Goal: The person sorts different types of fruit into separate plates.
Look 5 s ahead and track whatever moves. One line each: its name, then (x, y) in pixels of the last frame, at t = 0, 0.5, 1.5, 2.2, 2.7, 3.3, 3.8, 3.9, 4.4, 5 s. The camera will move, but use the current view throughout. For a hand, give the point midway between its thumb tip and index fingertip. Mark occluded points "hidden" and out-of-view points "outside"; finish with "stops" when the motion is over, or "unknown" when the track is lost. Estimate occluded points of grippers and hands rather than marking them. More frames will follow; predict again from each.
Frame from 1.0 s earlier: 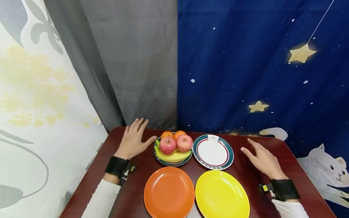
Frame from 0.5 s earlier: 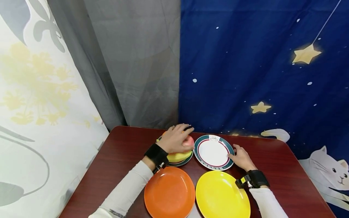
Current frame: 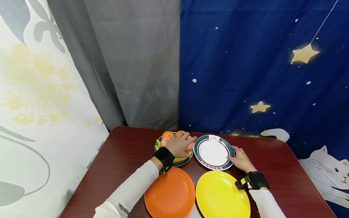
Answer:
pink-red apple: (188, 144) (188, 143) (214, 144) (209, 144) stops
red apple: (167, 144) (167, 144) (167, 144) (167, 144) (167, 144) (171, 146) (170, 145) (171, 141) (214, 128) (224, 155)
left hand: (197, 147) (197, 145) (223, 147) (225, 147) (203, 127) (182, 146) (179, 144) (180, 140) (223, 131) (232, 158)

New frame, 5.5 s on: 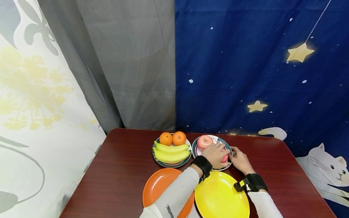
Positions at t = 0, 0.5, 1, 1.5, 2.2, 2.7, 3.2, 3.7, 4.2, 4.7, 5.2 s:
orange: (179, 139) (179, 139) (179, 139) (181, 138) (183, 128) (211, 172) (212, 199) (209, 198) stops
left hand: (233, 158) (219, 133) (191, 130) (190, 137) (191, 128) (219, 174) (222, 208) (229, 205) (206, 129) (176, 131) (177, 138)
right hand: (232, 151) (236, 169) (238, 188) stops

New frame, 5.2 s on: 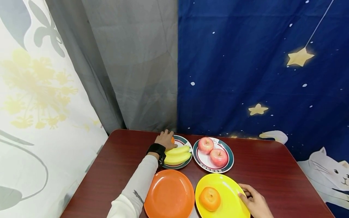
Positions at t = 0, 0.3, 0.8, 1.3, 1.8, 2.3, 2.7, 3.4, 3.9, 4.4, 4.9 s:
orange: (170, 140) (169, 139) (191, 125) (238, 198) (234, 207) (232, 203) stops
yellow banana: (174, 159) (174, 159) (174, 159) (174, 159) (174, 159) (174, 159) (174, 159) (170, 159) (170, 158) (169, 159) (165, 199)
left hand: (178, 139) (176, 137) (200, 127) (246, 198) (246, 214) (248, 208) (172, 157) (158, 176) stops
right hand: (240, 190) (240, 190) (240, 190) (244, 191) (242, 189) (244, 188) (208, 152) (166, 158) (167, 159) (166, 158) (156, 201)

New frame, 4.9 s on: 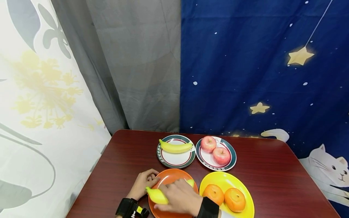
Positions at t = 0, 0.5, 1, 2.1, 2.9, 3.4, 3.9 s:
yellow banana: (170, 196) (172, 204) stops
yellow banana: (176, 148) (176, 148) (176, 148) (175, 148) (173, 147) (167, 188) (168, 189)
right hand: (161, 198) (164, 208) (164, 188) (169, 149) (165, 149) (161, 191) (162, 194)

